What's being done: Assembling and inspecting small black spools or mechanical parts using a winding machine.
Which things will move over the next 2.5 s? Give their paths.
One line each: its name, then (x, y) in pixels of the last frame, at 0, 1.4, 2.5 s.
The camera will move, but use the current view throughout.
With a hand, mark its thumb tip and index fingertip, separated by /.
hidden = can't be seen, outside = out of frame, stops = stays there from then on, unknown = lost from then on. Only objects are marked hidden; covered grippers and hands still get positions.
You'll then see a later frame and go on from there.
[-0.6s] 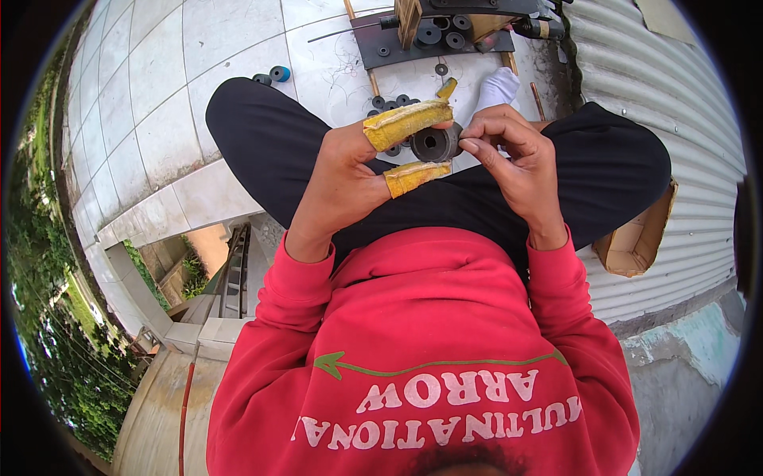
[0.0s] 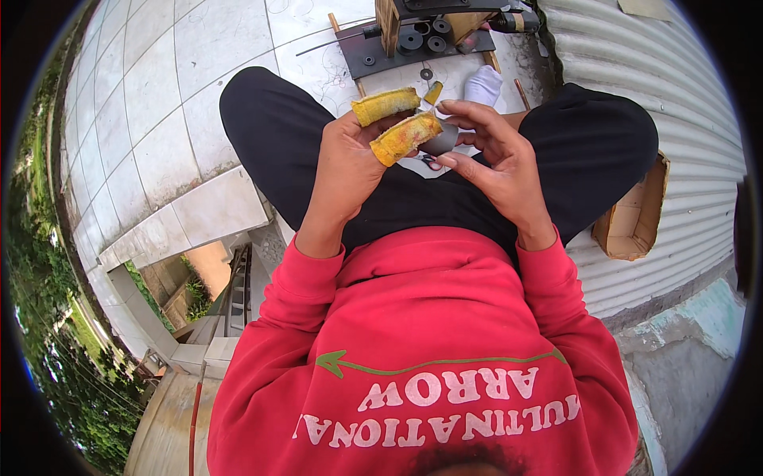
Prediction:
small black spool: (438, 137) (395, 91) (302, 88)
left hand: (411, 129)/(408, 99) (268, 123)/(278, 100) (266, 2)/outside
right hand: (448, 156)/(450, 105) (390, 92)/(395, 82) outside

